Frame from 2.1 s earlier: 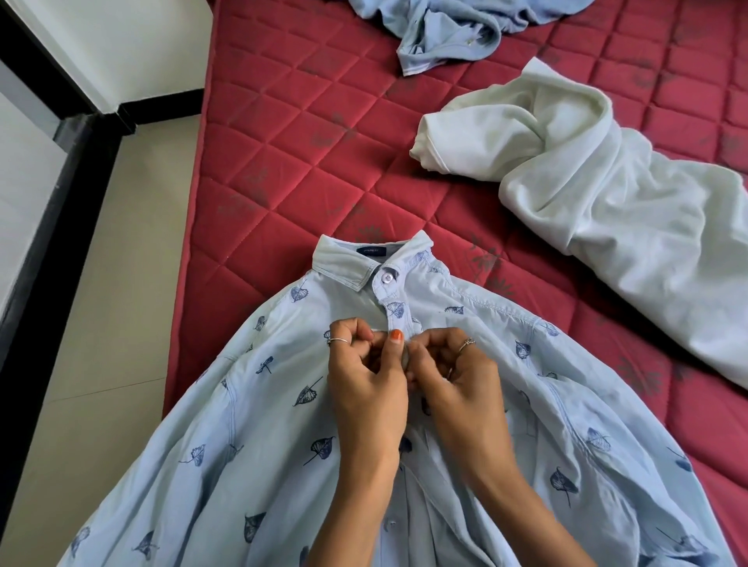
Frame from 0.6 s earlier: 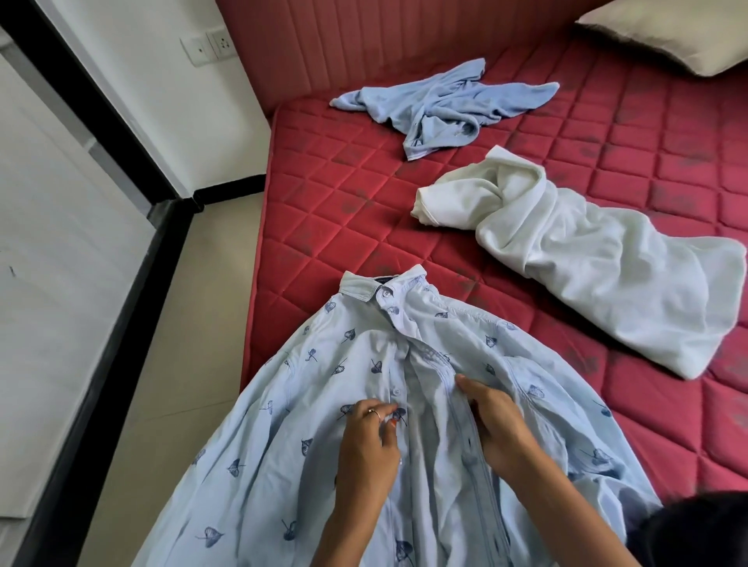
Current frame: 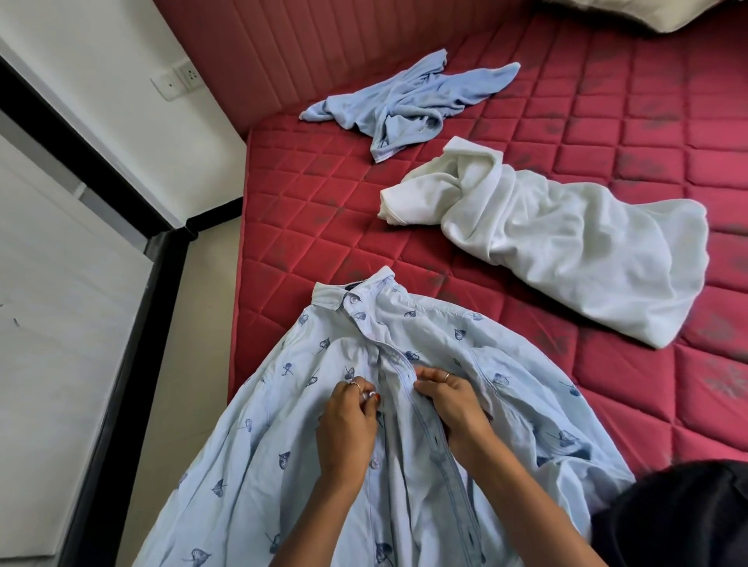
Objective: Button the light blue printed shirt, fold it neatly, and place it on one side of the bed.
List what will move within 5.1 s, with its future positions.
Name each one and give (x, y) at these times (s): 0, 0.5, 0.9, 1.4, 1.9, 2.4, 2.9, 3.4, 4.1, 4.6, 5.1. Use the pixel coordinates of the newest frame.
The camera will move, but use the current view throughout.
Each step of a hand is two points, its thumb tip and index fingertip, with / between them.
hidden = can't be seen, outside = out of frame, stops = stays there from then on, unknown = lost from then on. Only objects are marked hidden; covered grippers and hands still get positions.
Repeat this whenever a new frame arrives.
light blue printed shirt: (403, 427) (394, 428) (391, 433) (389, 435) (391, 437) (392, 439) (393, 438) (388, 444) (402, 479) (408, 490) (403, 513)
left hand: (374, 394)/(373, 393) (366, 394)/(368, 393) (364, 391)/(373, 389) (372, 390)/(374, 384) (369, 382)/(372, 374) (371, 377)/(386, 379) (369, 370)/(364, 363) (372, 369)/(363, 370) (384, 470)/(391, 465) (386, 463)/(377, 474) (385, 474)/(388, 471)
right hand: (412, 387)/(404, 379) (389, 382)/(399, 392) (383, 388)/(394, 397) (380, 384)/(392, 393) (387, 382)/(385, 393) (385, 384)/(387, 398) (381, 380)/(388, 390) (384, 381)/(384, 382) (416, 463)/(413, 436) (426, 458)/(429, 466) (411, 464)/(411, 471)

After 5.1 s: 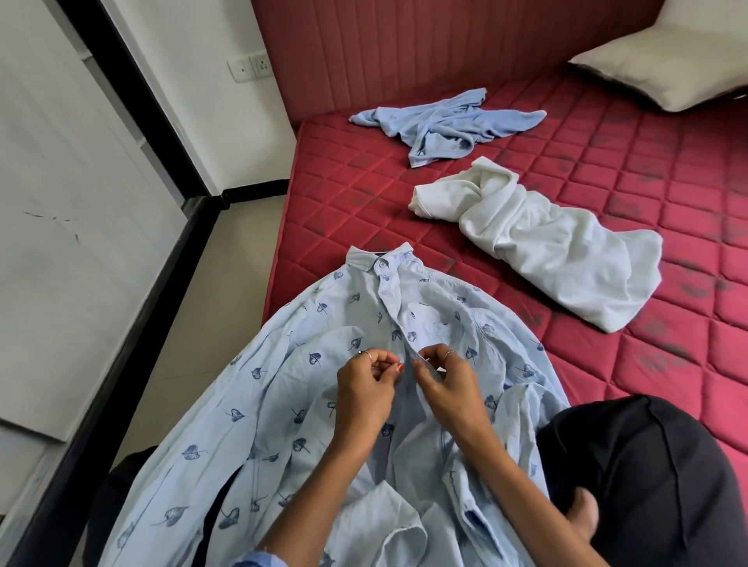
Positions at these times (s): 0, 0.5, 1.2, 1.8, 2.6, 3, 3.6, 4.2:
light blue printed shirt: (403, 392) (409, 405) (414, 402) (417, 403) (410, 404) (413, 403) (409, 405) (406, 405)
left hand: (395, 365)/(398, 362) (404, 369)/(410, 365) (406, 364)/(414, 378) (412, 358)/(411, 365) (393, 372)/(402, 367) (398, 365)/(398, 358) (404, 361)/(408, 366) (407, 366)/(399, 366)
right hand: (415, 361)/(414, 365) (415, 367)/(415, 368) (416, 369)/(411, 369) (419, 365)/(415, 370) (407, 376)/(410, 379) (415, 363)/(411, 373) (414, 376)/(412, 380) (413, 371)/(414, 373)

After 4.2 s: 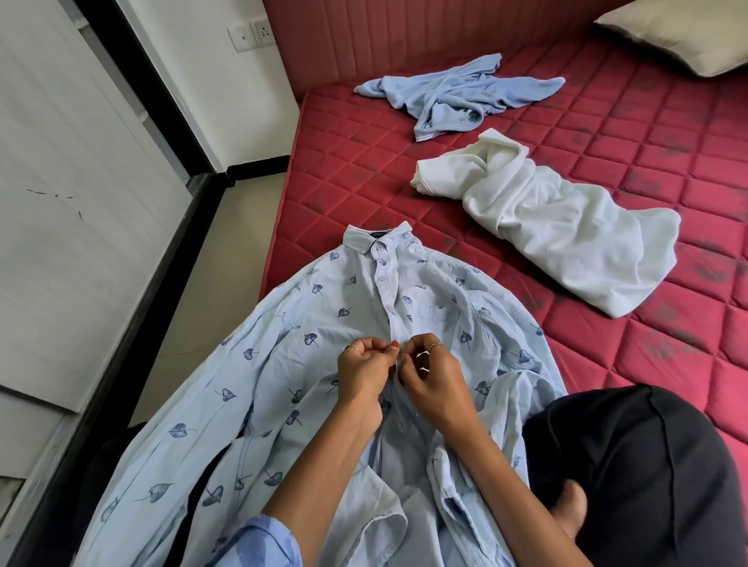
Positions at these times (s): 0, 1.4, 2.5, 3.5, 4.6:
light blue printed shirt: (394, 388) (384, 379) (379, 385) (373, 372) (365, 365)
left hand: (397, 349)/(389, 349) (380, 422)/(382, 415) (359, 413)/(366, 416) (384, 407)/(396, 400) (375, 401)/(374, 394)
right hand: (403, 354)/(403, 357) (405, 419)/(408, 411) (410, 412)/(412, 410) (396, 404)/(404, 402) (389, 401)/(381, 407)

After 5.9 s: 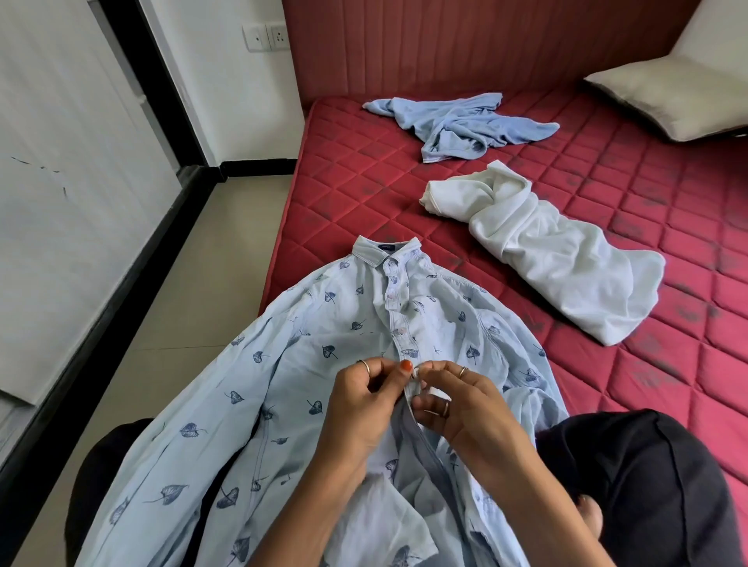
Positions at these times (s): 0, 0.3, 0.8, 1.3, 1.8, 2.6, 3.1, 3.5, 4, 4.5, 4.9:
light blue printed shirt: (388, 348) (392, 364) (392, 377) (391, 376) (387, 379) (379, 392) (387, 396) (395, 393) (400, 396) stops
left hand: (410, 360)/(416, 378) (405, 309)/(410, 330) (410, 392)/(376, 398) (361, 380)/(356, 385) (327, 369)/(333, 366) (345, 413)/(356, 403) (415, 443)/(414, 449) (423, 449)/(423, 448) (446, 453)/(438, 458) (445, 456)/(419, 433) (438, 468)/(434, 448)
right hand: (418, 375)/(416, 374) (409, 396)/(421, 391) (425, 422)/(431, 426) (439, 420)/(440, 422) (460, 411)/(450, 413) (390, 455)/(401, 475) (415, 447)/(431, 431) (437, 491)/(426, 480) (450, 467)/(425, 468) (445, 449)/(435, 457) (441, 451)/(439, 458)

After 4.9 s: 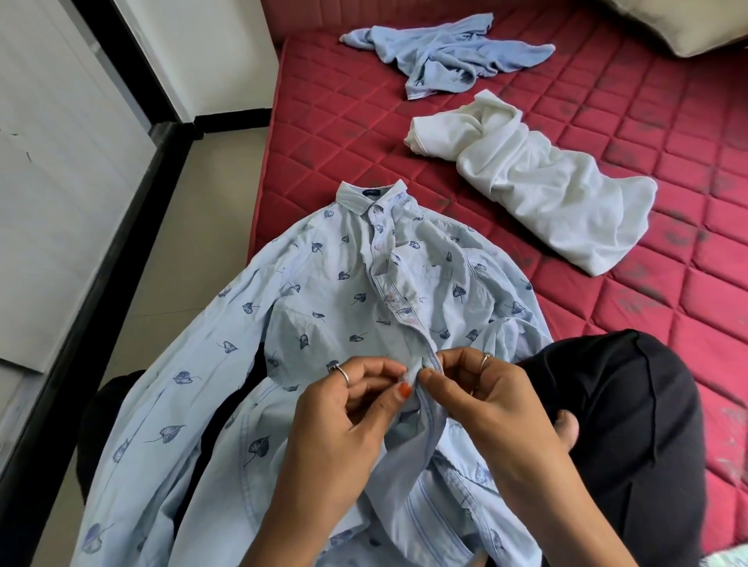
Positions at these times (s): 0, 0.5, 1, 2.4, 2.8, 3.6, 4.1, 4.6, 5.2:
light blue printed shirt: (380, 327) (375, 323) (375, 323) (372, 323) (375, 322) (328, 309) (320, 304) (373, 320) (369, 322)
left hand: (415, 386)/(412, 370) (396, 375)/(412, 367) (402, 376)/(410, 371) (409, 364)/(407, 365) (401, 359)/(373, 359) (422, 311)/(404, 316) (426, 290)/(415, 285) (399, 369)/(384, 385) (333, 351)/(359, 354)
right hand: (420, 373)/(419, 380) (408, 364)/(411, 363) (412, 365)/(414, 363) (405, 368)/(401, 373) (400, 379)/(407, 383) (420, 340)/(429, 343) (437, 377)/(431, 391) (431, 385)/(427, 393) (426, 378)/(437, 356)

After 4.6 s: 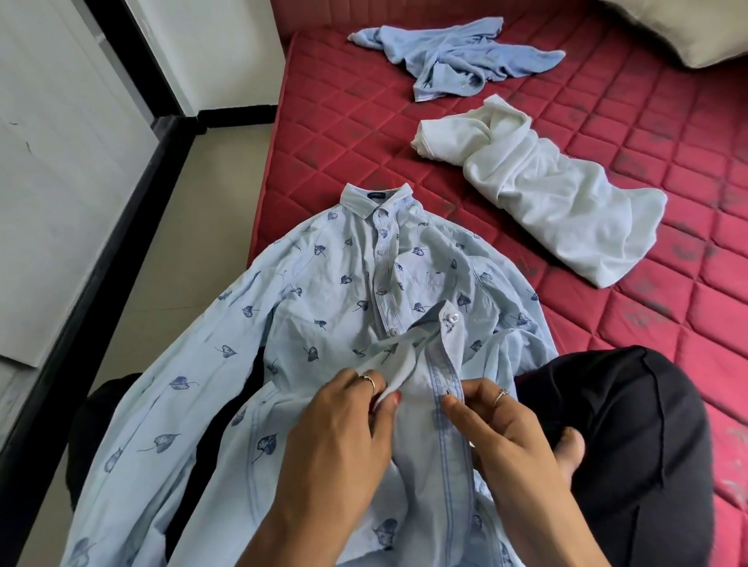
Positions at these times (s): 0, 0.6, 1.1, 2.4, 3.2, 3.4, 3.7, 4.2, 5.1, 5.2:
light blue printed shirt: (380, 332) (378, 337) (373, 350) (369, 356) (378, 359) stops
left hand: (406, 384)/(389, 399) (339, 365)/(367, 370) (332, 362)/(331, 332) (410, 416)/(417, 399) (424, 426)/(432, 397) (426, 421)/(441, 386) (429, 420)/(413, 391) (432, 414)/(435, 396) (428, 423)/(436, 434) (421, 427)/(436, 432)
right hand: (438, 402)/(434, 411) (437, 400)/(448, 375) (394, 441)/(359, 444) (412, 434)/(410, 386) (412, 444)/(419, 437) (422, 405)/(425, 422) (433, 407)/(437, 383) (423, 423)/(437, 395) (417, 420)/(444, 430) (421, 420)/(441, 430)

